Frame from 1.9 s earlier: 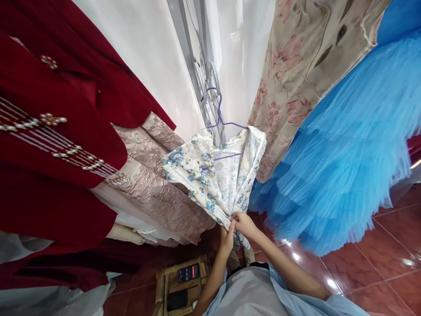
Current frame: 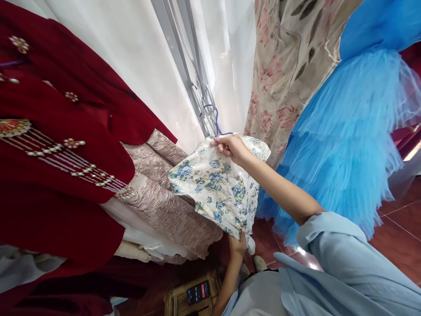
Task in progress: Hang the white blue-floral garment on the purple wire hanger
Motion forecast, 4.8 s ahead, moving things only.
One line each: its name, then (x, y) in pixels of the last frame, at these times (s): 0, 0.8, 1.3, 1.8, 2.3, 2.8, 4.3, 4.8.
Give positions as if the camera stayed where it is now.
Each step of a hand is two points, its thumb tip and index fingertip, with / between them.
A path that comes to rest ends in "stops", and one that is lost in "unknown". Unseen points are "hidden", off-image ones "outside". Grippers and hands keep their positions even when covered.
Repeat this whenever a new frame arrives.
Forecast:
white blue-floral garment: (222, 184) (232, 180) (211, 176) (215, 177) (209, 179) (236, 203) (239, 188) (224, 173)
left hand: (245, 228)/(242, 224) (222, 140)/(223, 143) (143, 144)/(146, 148) (165, 162)/(169, 164) (136, 157)/(143, 160) (217, 188)/(221, 191) (205, 164)/(202, 163) (189, 159)/(189, 160)
right hand: (214, 139)/(213, 145) (223, 145)/(223, 155) (235, 214)/(235, 221) (212, 187)/(213, 187) (220, 209)/(221, 210) (214, 209)/(214, 206) (282, 162)/(280, 159) unknown

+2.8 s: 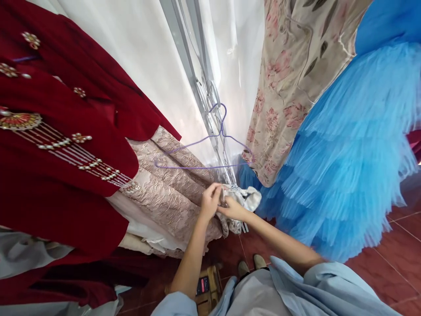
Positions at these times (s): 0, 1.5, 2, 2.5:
white blue-floral garment: (238, 202) (241, 187) (227, 171) (235, 173)
left hand: (219, 186)/(223, 189) (207, 162)/(205, 160) (192, 156)/(193, 157) (190, 155)/(192, 160)
right hand: (215, 207)/(215, 204) (287, 163)/(285, 159) unknown

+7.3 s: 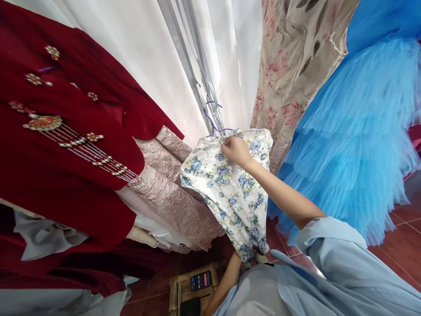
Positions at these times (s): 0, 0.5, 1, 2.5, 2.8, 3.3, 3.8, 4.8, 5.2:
white blue-floral garment: (230, 184) (229, 186) (223, 179) (227, 176) (241, 218) (255, 190) (214, 170) (237, 226) (224, 188)
right hand: (224, 147)/(224, 148) (218, 145)/(223, 147) (217, 139)/(225, 142) (226, 196)/(227, 198) (236, 205)/(241, 205) (257, 135)/(259, 138) (244, 137)/(247, 138) (213, 188)/(226, 215) (268, 219)/(264, 233)

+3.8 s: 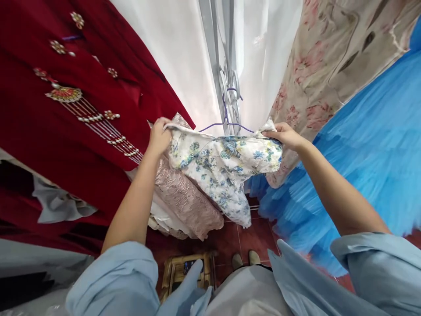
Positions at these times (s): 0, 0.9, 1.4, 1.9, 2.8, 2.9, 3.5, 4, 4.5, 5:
white blue-floral garment: (224, 165) (242, 225) (231, 184) (218, 181) (242, 165) (241, 166) (237, 167) (243, 171) (242, 176) (233, 159)
purple wire hanger: (226, 127) hidden hidden hidden (237, 138) stops
right hand: (261, 135)/(263, 137) (223, 184)/(232, 212) (272, 223)/(265, 235) (239, 213)/(238, 208) (240, 198)/(243, 202) (241, 201)/(244, 206) (234, 146)/(235, 150) (237, 117)/(235, 123) (235, 142)/(237, 152) (231, 178)/(232, 186)

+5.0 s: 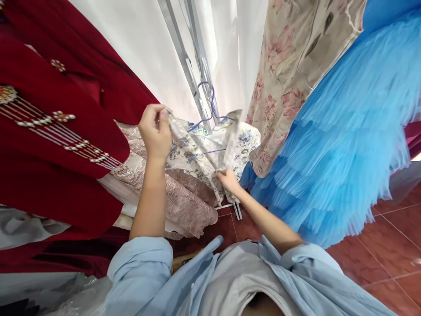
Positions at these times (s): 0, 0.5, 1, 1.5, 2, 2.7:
white blue-floral garment: (214, 154) (221, 181) (238, 216) (250, 213) (237, 192) (235, 181)
left hand: (164, 111)/(170, 113) (176, 162)/(182, 165) (238, 208)/(239, 199) (207, 210)/(210, 212) (201, 147)/(201, 154) (208, 142)/(203, 153)
right hand: (217, 174)/(218, 181) (213, 190)/(214, 180) (241, 201)/(242, 204) (275, 191)/(276, 193) (279, 180)/(286, 189) (270, 164)/(274, 169)

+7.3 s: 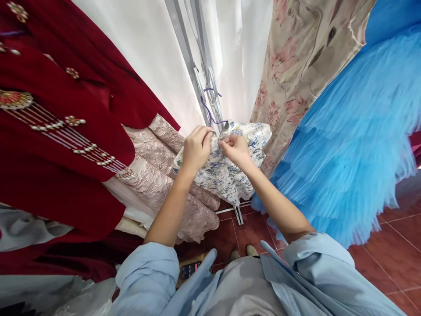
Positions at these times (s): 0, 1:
white blue-floral garment: (225, 167) (247, 187)
left hand: (210, 132)/(214, 134) (235, 187)/(241, 192)
right hand: (219, 145)/(221, 150) (231, 209)/(236, 210)

